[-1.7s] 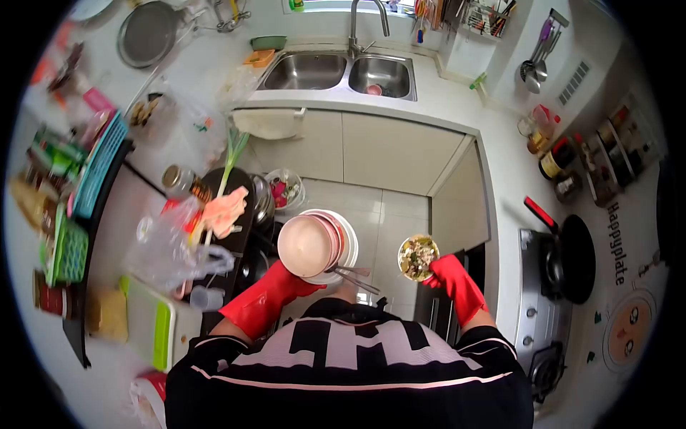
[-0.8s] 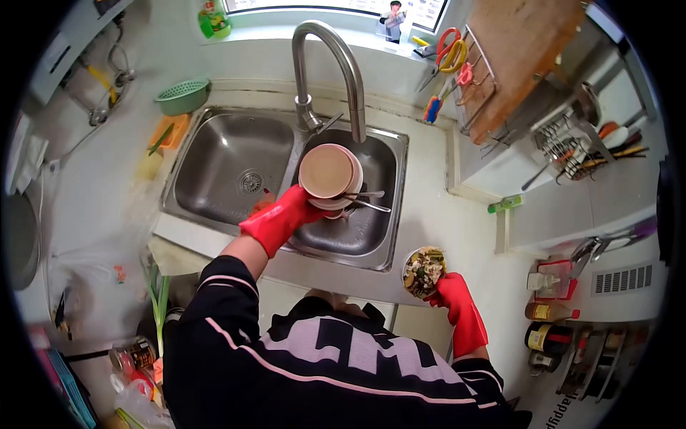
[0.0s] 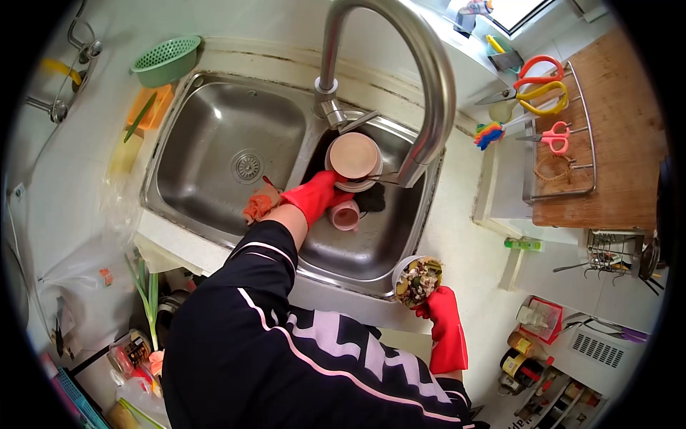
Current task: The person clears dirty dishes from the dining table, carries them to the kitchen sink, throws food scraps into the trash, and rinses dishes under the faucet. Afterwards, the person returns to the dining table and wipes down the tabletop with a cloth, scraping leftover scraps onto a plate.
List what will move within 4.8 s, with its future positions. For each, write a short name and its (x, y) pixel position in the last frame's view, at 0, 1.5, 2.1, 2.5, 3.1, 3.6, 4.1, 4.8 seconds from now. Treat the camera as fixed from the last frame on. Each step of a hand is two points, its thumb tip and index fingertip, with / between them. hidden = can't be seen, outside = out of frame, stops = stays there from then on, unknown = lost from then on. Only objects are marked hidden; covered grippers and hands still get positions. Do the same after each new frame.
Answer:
stack of pink bowls and dishes with utensils: (354, 158) (337, 186) stops
small white food-scrap bowl: (417, 281) (260, 326) (177, 336) (196, 305) (220, 271) hidden hidden (199, 279)
left hand: (345, 174)/(347, 173) (236, 355)/(246, 316) (167, 348)/(173, 322) (190, 313)/(193, 303) (206, 271)/(209, 278) (201, 272)/(204, 277) (193, 270)/(195, 275) (198, 290)/(200, 286)
right hand: (424, 291)/(417, 295) (282, 310)/(292, 313) (179, 327)/(184, 319) (207, 250)/(203, 239) (200, 250)/(209, 236) (201, 250)/(212, 235) (203, 249)/(209, 236) (202, 250)/(205, 239)

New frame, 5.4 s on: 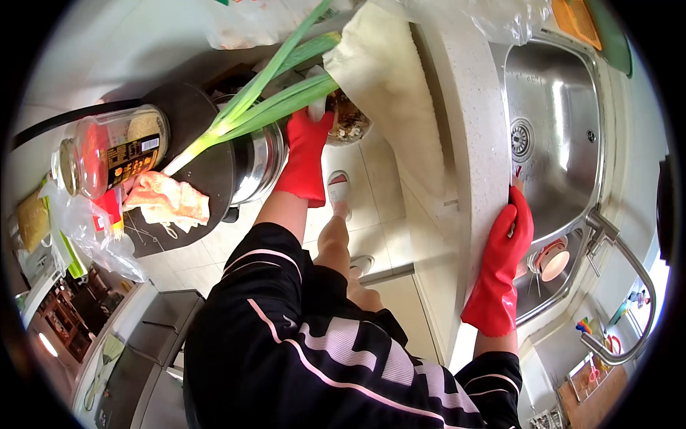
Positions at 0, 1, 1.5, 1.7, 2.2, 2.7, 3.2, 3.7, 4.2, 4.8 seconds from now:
small white food-scrap bowl: (318, 106) (336, 103) (328, 106) (325, 108) (324, 110) (326, 124) (317, 129) (317, 114) (320, 109) (305, 107)
left hand: (332, 113)/(308, 97) (340, 122)/(332, 97) (337, 121)/(312, 101) (339, 122)/(309, 105) (329, 120)/(315, 116) (321, 131)/(314, 121) (313, 144)/(309, 114) (310, 130)/(301, 99) (317, 130)/(305, 97) (313, 112)/(299, 90)
right hand: (512, 208)/(513, 190) (512, 207)/(514, 191) (512, 207)/(515, 195) (512, 208)/(515, 197) (513, 210)/(519, 199) (463, 217)/(458, 194) (325, 131)/(326, 128) (323, 136)/(309, 124) (315, 119)/(314, 120) (324, 153)/(307, 125)

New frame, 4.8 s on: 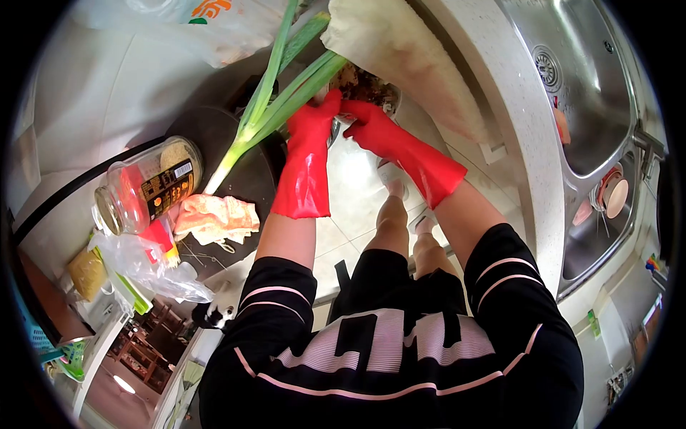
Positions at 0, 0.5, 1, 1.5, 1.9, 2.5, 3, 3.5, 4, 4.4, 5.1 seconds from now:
small white food-scrap bowl: (324, 93) (342, 87) (340, 94) (337, 94) (336, 109) (355, 175) (379, 193) (628, 289) (597, 228) (592, 226) (588, 226)
metal faucet lever: (647, 184) (647, 184) (647, 184) (647, 184) (647, 184) (647, 184) (647, 184) (647, 184) (653, 195) (653, 204) (659, 221)
left hand: (333, 96)/(313, 80) (329, 88)/(315, 77) (331, 83)/(313, 74) (319, 81)/(305, 77) (311, 107)/(306, 100) (329, 178)/(334, 168) (353, 194)/(365, 173) (631, 263)/(623, 239) (601, 215)/(583, 186) (592, 209)/(584, 204) (593, 214)/(578, 203)
right hand: (357, 132)/(331, 109) (361, 112)/(343, 102) (368, 103)/(358, 86) (357, 102)/(356, 82) (361, 96)/(355, 84) (358, 96)/(356, 79) (415, 193)/(395, 180) (630, 278)/(625, 265) (658, 210)/(655, 201) (651, 212)/(648, 203) (628, 232)/(629, 224)

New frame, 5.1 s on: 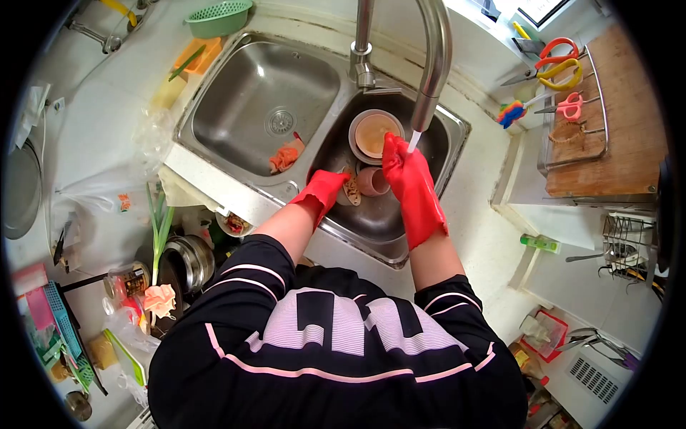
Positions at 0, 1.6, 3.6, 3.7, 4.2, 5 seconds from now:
stack of pink bowls and dishes with utensils: (375, 135) (375, 135) (375, 135) (375, 135) (376, 136) (361, 160)
small white food-scrap bowl: (348, 187) (334, 182) stops
white plate: hidden hidden hidden hidden (397, 142) (378, 137)
left hand: (352, 174)/(343, 180) (387, 131)/(404, 134) (346, 192)/(351, 185) (344, 200)/(345, 191) (369, 144)/(351, 143) (351, 157)/(343, 150)
right hand: (400, 142)/(393, 136) (394, 145)/(390, 137) (397, 199)/(393, 188) (397, 184)/(394, 176) (401, 123)/(407, 123) (386, 140)/(400, 151)

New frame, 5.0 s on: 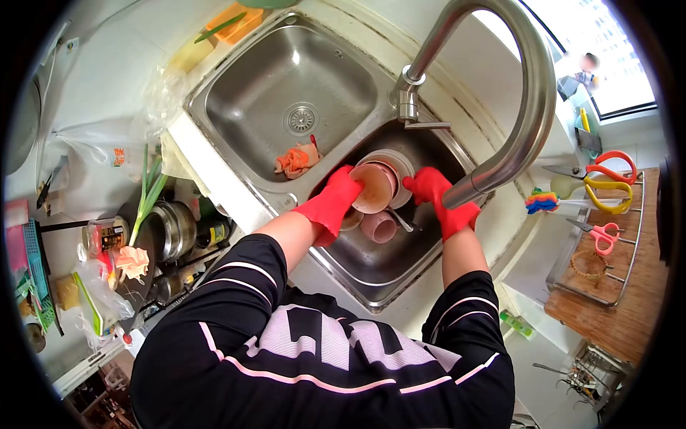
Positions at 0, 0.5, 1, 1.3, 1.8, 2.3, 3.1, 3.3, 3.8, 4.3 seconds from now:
stack of pink bowls and dishes with utensils: (372, 187) (363, 200) (369, 203) (369, 207) (369, 207) hidden hidden hidden hidden hidden
white plate: (398, 174) (376, 180) (383, 177) (405, 185) (210, 256) (127, 367) (138, 413) (142, 418) (127, 417) (120, 412)
left hand: (363, 184)/(357, 172) (348, 202)/(343, 195) (352, 210)/(343, 200) (334, 202)/(332, 189) (184, 262)/(213, 237) (124, 375)/(129, 358) (139, 423)/(145, 417) (142, 426)/(148, 422) (128, 424)/(132, 420) (121, 418)/(123, 414)
right hand: (405, 181)/(415, 195) (396, 189)/(401, 190) (416, 175)/(424, 182) (429, 206)/(429, 214) (279, 258)/(280, 260) (134, 311)/(139, 308) (138, 415)/(139, 414) (132, 408)/(134, 409) (103, 384)/(104, 384) (101, 398)/(102, 401)

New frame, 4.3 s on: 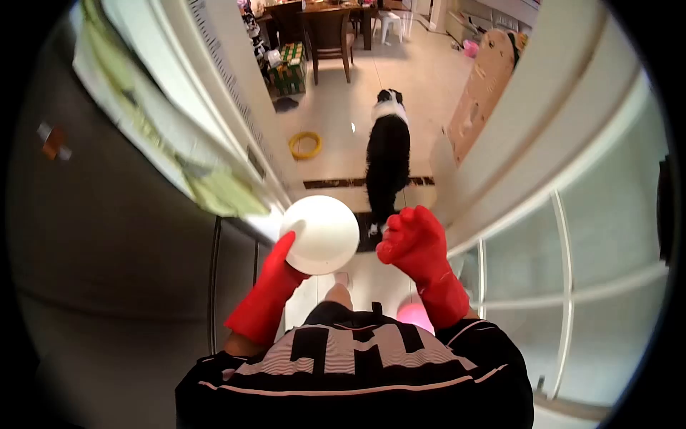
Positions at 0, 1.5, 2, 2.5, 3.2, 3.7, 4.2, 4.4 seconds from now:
white plate: (319, 235) (380, 4) outside outside (338, 6) (340, 14) stops
left hand: (290, 230)/(308, 225) outside/(375, 6) outside outside (335, 4)/(335, 8) (335, 13)/(336, 16) stops
right hand: (424, 210)/(412, 217) (409, 1)/(406, 3) outside outside (350, 4)/(347, 3) (344, 9)/(343, 9) (345, 4)/(346, 5) (335, 8)/(335, 9)

